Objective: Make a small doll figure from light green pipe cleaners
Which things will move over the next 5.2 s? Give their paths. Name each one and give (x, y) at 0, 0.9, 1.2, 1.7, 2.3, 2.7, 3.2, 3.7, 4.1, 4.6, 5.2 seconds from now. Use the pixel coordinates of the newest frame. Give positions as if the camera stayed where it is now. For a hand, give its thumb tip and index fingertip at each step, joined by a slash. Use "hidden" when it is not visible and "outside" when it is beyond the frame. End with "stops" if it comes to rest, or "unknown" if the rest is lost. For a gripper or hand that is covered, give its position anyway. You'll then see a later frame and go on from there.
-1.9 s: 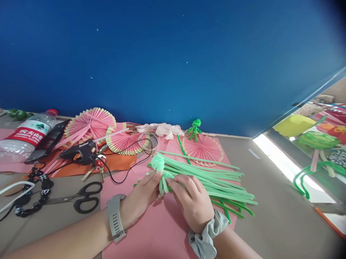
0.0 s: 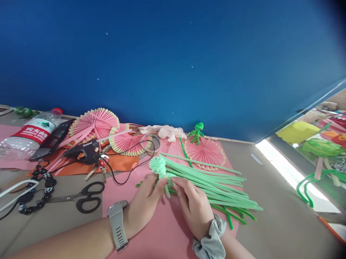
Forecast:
light green pipe cleaner doll: (161, 172) (161, 175) (161, 174) (160, 173) (160, 170) (159, 168) (161, 169) (161, 169) (163, 172) (165, 174) (166, 177)
left hand: (166, 178)/(166, 189) (167, 183)/(165, 197) (170, 181)/(166, 200) (168, 179)/(164, 196) (161, 172)/(163, 188) (161, 170)/(161, 181) (161, 171)/(162, 182) (165, 172)/(165, 179) (169, 177)/(169, 188) (173, 182)/(174, 196) (175, 185)/(173, 191)
right hand: (178, 188)/(171, 181) (178, 186)/(172, 186) (179, 187)/(171, 182) (179, 186)/(174, 179) (182, 184)/(178, 178) (182, 189)/(175, 182) (181, 186)/(179, 186) (178, 192)/(170, 192) (182, 191)/(173, 190) (180, 184)/(177, 186) (178, 181)/(179, 184)

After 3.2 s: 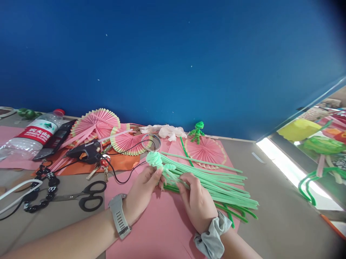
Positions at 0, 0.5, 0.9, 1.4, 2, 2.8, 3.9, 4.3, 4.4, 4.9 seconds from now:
light green pipe cleaner doll: (161, 168) (161, 168) (164, 171) (166, 173) (166, 176) (166, 179) (160, 176) (162, 170) (163, 172) (161, 169)
left hand: (162, 169)/(163, 181) (166, 171)/(166, 177) (170, 176)/(170, 186) (173, 181)/(174, 195) (175, 183)/(174, 190) (177, 190)/(179, 201) (165, 176)/(167, 181) (170, 177)/(171, 185) (171, 179)/(172, 187) (169, 175)/(172, 188)
right hand: (182, 184)/(179, 184) (178, 190)/(171, 190) (182, 190)/(173, 189) (180, 182)/(177, 184) (179, 179)/(179, 183) (183, 179)/(183, 183) (176, 189)/(169, 180) (182, 182)/(175, 183) (183, 181)/(177, 183) (179, 181)/(179, 186)

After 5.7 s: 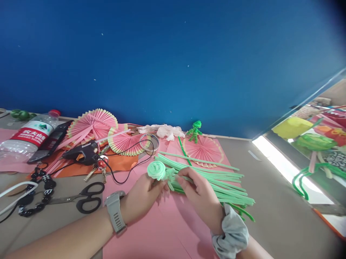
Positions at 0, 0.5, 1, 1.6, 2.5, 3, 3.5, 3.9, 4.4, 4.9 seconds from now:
light green pipe cleaner doll: (162, 173) (158, 170) (162, 173) (161, 170) (164, 172) (157, 167) (161, 170) (161, 168) (159, 168) (162, 171)
left hand: (167, 181)/(168, 191) (166, 176)/(165, 187) (169, 180)/(168, 196) (167, 174)/(166, 192) (169, 178)/(167, 192) (164, 172)/(165, 185) (165, 177)/(161, 191) (166, 175)/(167, 188) (165, 174)/(171, 185) (164, 179)/(163, 190)
right hand: (178, 176)/(179, 181) (175, 187)/(169, 182) (179, 177)/(180, 185) (177, 186)/(170, 187) (181, 179)/(177, 185) (175, 190)/(169, 190) (178, 180)/(175, 184) (179, 183)/(175, 183) (177, 187)/(172, 185) (179, 185)/(174, 189)

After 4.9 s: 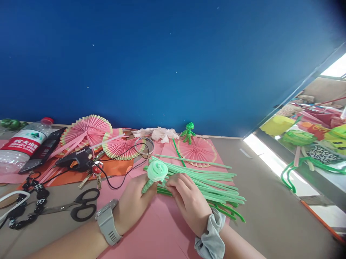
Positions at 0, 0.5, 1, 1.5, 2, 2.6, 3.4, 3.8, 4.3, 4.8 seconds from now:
light green pipe cleaner doll: (156, 174) (152, 171) (159, 179) (155, 175) (151, 169) (151, 171) (156, 174) (150, 170) (152, 177) (156, 195)
left hand: (158, 181)/(158, 192) (158, 175)/(165, 182) (154, 183)/(160, 184) (158, 179)/(158, 187) (157, 174)/(158, 181) (159, 177)/(160, 177) (164, 183)/(167, 176) (160, 178)/(163, 184) (162, 184)/(164, 182) (165, 186)/(173, 190)
right hand: (173, 187)/(168, 190) (172, 185)/(169, 188) (166, 196)/(163, 200) (168, 192)/(166, 200) (173, 183)/(172, 189) (171, 183)/(170, 189) (172, 180)/(174, 191) (164, 194)/(165, 201) (166, 187)/(166, 204) (180, 190)/(181, 202)

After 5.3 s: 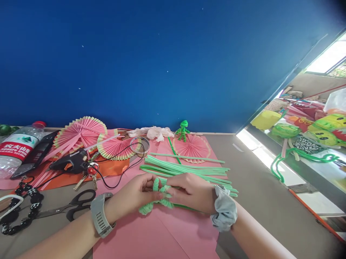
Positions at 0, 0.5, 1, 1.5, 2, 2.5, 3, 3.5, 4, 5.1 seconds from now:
light green pipe cleaner doll: (157, 196) (158, 193) (155, 189) (157, 184) (157, 197) (154, 180) (155, 189) (154, 192) (154, 195) (155, 182)
left hand: (167, 195)/(168, 190) (163, 184)/(164, 190) (158, 185)/(157, 194) (159, 179)/(157, 188) (162, 196)/(157, 203) (155, 178)/(154, 182) (159, 184)/(157, 192) (161, 194)/(163, 194) (156, 207)/(158, 198) (158, 178)/(155, 185)
right hand: (170, 190)/(181, 197) (169, 178)/(168, 182) (171, 187)/(167, 192) (168, 184)/(168, 189) (167, 187)/(167, 192) (165, 189)/(162, 191) (168, 184)/(165, 188) (166, 191)/(158, 181) (162, 195)/(162, 189) (171, 182)/(167, 186)

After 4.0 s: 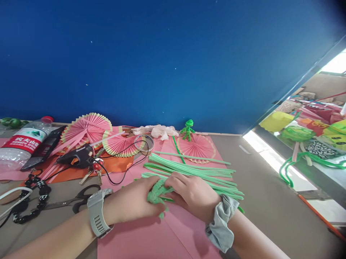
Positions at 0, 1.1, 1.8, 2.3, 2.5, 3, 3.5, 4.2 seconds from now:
light green pipe cleaner doll: (158, 193) (161, 180) (164, 188) (160, 195) (162, 191) (168, 198) (159, 176) (165, 188)
left hand: (161, 205)/(163, 196) (163, 176)/(160, 183) (168, 185)/(166, 189) (166, 193)/(161, 197) (164, 188)/(163, 194) (170, 194)/(177, 195) (160, 175)/(160, 173) (169, 186)/(167, 192)
right hand: (168, 193)/(167, 188) (177, 181)/(173, 184) (177, 193)/(176, 197) (178, 204)/(178, 206) (175, 192)/(173, 198) (174, 184)/(177, 188) (174, 187)/(168, 187) (174, 175)/(173, 180)

